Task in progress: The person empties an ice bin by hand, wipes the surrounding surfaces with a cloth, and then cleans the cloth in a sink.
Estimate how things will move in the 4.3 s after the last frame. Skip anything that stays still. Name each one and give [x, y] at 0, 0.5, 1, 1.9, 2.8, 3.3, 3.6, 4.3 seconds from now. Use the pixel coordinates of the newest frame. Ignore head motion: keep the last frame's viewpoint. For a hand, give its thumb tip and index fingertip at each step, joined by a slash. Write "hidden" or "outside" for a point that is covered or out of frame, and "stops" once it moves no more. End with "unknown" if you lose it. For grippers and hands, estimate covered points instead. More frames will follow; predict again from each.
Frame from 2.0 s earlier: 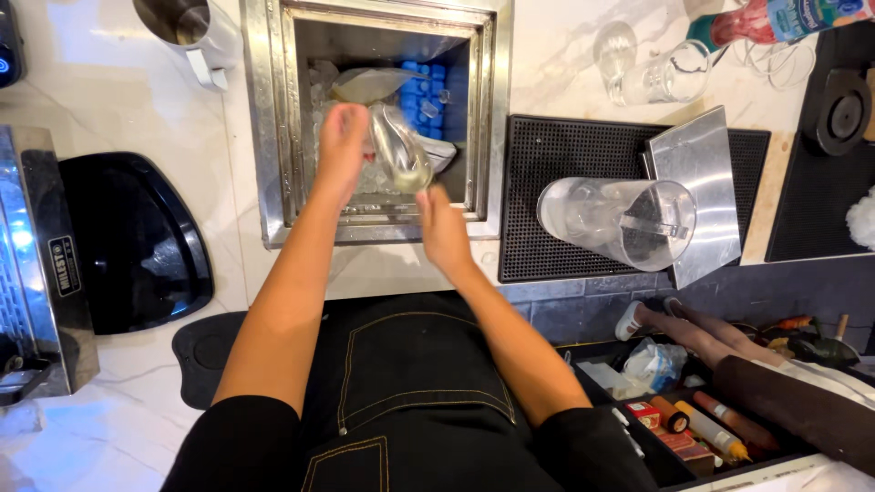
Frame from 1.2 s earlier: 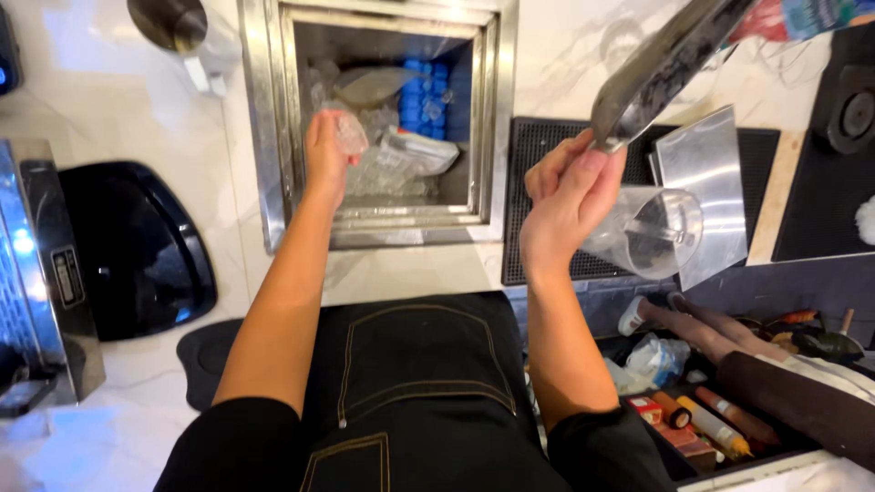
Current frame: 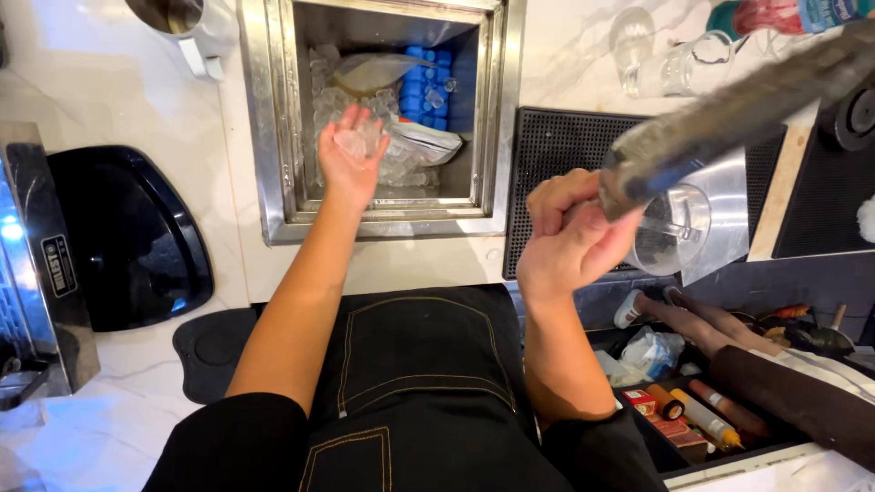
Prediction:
metal ice scoop: [718, 123] [430, 167] hidden hidden hidden hidden hidden hidden
left hand: [336, 119]/[355, 104] [363, 164]/[357, 150] [358, 188]/[349, 165] [363, 196]/[343, 172] [358, 186]/[343, 171] [356, 187]/[343, 175] [354, 180]/[341, 169] [351, 186]/[340, 177]
right hand: [587, 211]/[568, 195] [455, 193]/[450, 184] [425, 166]/[428, 164] [429, 168]/[434, 169] [390, 169]/[392, 165] [422, 164]/[423, 163] [411, 164]/[412, 164] [364, 160]/[370, 162]

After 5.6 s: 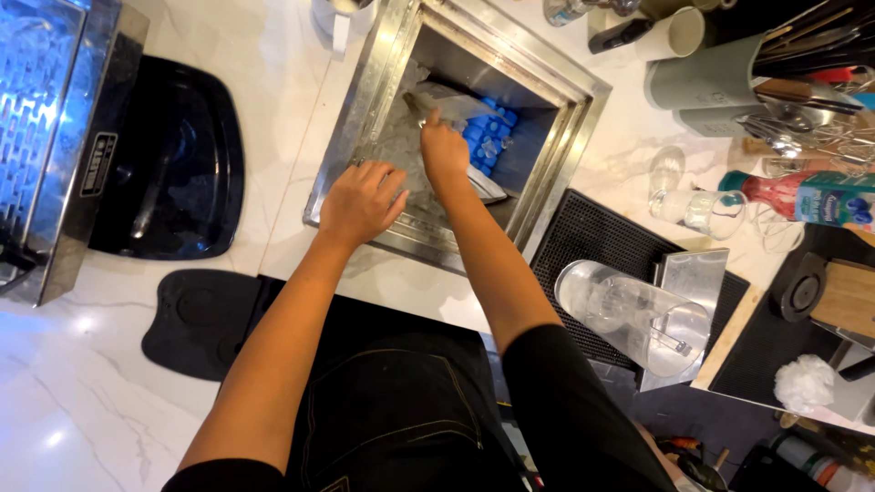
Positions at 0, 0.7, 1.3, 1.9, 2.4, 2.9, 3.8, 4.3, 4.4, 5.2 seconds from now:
metal ice scoop: [420, 109] [407, 153] [396, 188] [415, 189] [411, 192] [394, 185] [392, 163] [391, 151] [394, 152] [431, 178]
left hand: [405, 197]/[402, 178] [407, 191]/[404, 178] [403, 193]/[402, 179] [406, 204]/[411, 181] [390, 179]/[394, 174] [408, 181]/[405, 175] [404, 188]/[399, 180] [411, 192]/[402, 180] [411, 191]/[403, 182] [396, 181]/[398, 167]
right hand: [432, 140]/[440, 124] [464, 208]/[465, 207] [417, 196]/[420, 184] [447, 204]/[444, 206] [442, 198]/[440, 199] [414, 191]/[415, 181] [419, 153]/[430, 145] [404, 158]/[411, 145] [401, 162]/[406, 146] [457, 205]/[455, 177]

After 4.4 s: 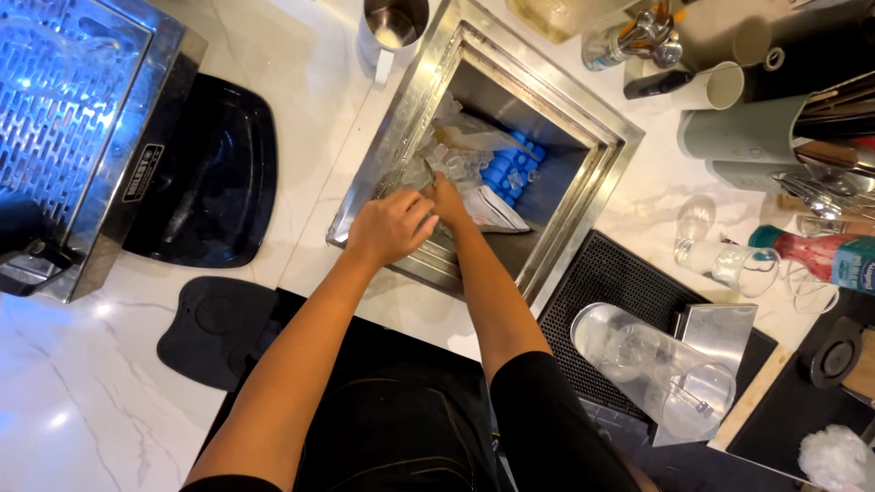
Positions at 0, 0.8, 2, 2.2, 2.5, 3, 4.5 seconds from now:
metal ice scoop: [417, 171] [452, 200] [693, 414] [555, 361] [474, 243] [424, 195] [424, 195]
steel lid panel with recessed handle: [708, 364] [708, 364] [708, 364] [708, 364] [708, 364] [708, 364] [726, 439]
left hand: [433, 217]/[426, 207] [420, 207]/[423, 193] [407, 193]/[408, 188] [430, 196]/[441, 188] [434, 236]/[438, 215] [453, 261]/[474, 229] outside/[686, 452]
right hand: [424, 183]/[430, 168] [477, 233]/[477, 204] outside/[827, 483] [667, 444]/[676, 397] [531, 304]/[549, 268] [492, 360]/[488, 331] outside/[691, 489]

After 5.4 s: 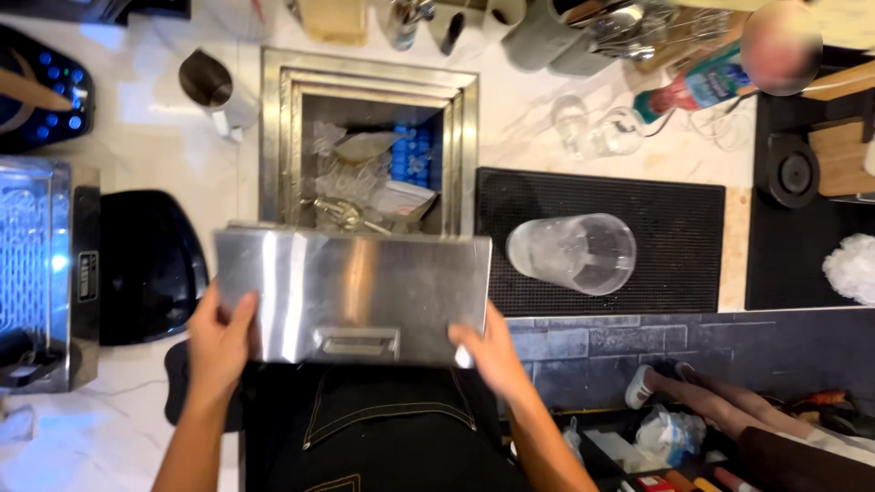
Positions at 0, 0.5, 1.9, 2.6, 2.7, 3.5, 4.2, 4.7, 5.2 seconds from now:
steel lid panel with recessed handle: [353, 298] [372, 228] [356, 242] [307, 277] [289, 277] [321, 265] [375, 222] [366, 207] [375, 214]
steel lid panel with recessed handle: hidden hidden [369, 190] [370, 196] [375, 194] [377, 169] [381, 127] stops
left hand: [255, 297]/[246, 274] [302, 231]/[282, 206] [272, 248]/[286, 241] [209, 300]/[222, 289] [189, 308]/[203, 294] [213, 291]/[228, 279] [284, 220]/[294, 212] [285, 215]/[292, 208] [309, 235]/[294, 240]
right hand: [455, 331]/[457, 303] [445, 235]/[454, 230] [438, 251]/[447, 233] [397, 249]/[394, 215] [405, 251]/[384, 211] [398, 207]/[396, 180] [446, 228]/[457, 211] [445, 235]/[446, 222] [420, 241]/[420, 227]

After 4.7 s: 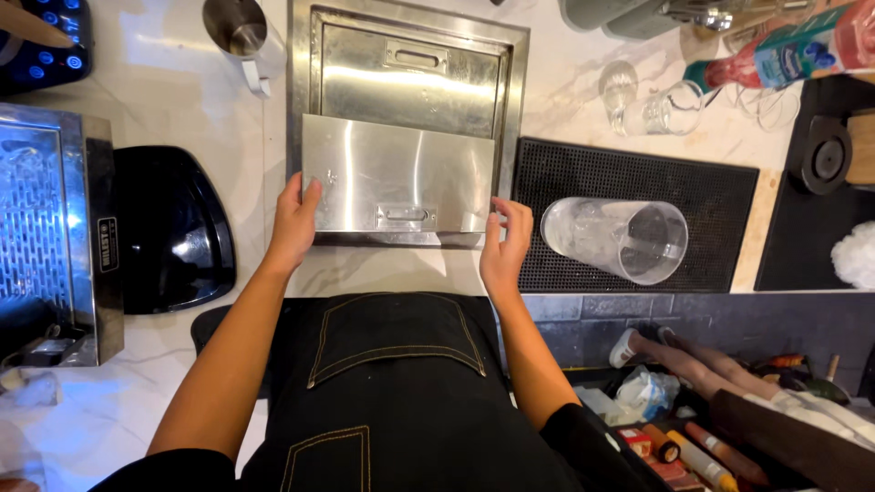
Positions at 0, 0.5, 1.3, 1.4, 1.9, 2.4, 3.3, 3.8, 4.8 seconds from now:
steel lid panel with recessed handle: [398, 178] [418, 177] stops
brown cleaning cloth: hidden hidden hidden hidden hidden outside outside outside [773, 331]
left hand: [319, 187]/[323, 178] [347, 211]/[330, 215] [398, 288]/[401, 263] [415, 294]/[424, 279] [538, 367]/[546, 355] [663, 404]/[672, 399] outside unknown
right hand: [492, 218]/[494, 204] [465, 223]/[466, 208] [419, 281]/[417, 254] [435, 291]/[432, 267] [585, 374]/[582, 360] [658, 394]/[658, 381] outside outside [790, 282]/[755, 290]

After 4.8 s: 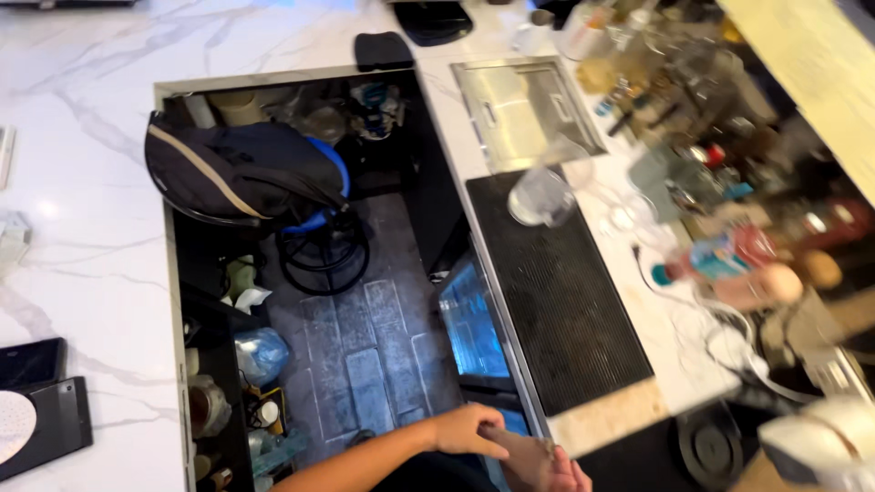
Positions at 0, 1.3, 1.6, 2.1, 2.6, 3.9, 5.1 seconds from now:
brown cleaning cloth: [525, 455] [512, 153] [516, 107] [444, 83] [542, 140] [518, 29] [550, 85]
steel milk pitcher: [533, 30] [533, 30] [533, 30] [533, 30] [533, 30] [536, 41] [538, 77]
left hand: [503, 458]/[496, 445] [475, 86]/[495, 74] [433, 50]/[447, 37] [434, 43]/[447, 33] [448, 118]/[471, 113] [523, 49]/[533, 36] [547, 90]/[557, 88]
right hand: [581, 444]/[550, 423] [500, 152]/[524, 149] [497, 107]/[521, 97] [430, 87]/[440, 67] [527, 128]/[550, 133] [525, 61]/[514, 68] [516, 98]/[502, 103]

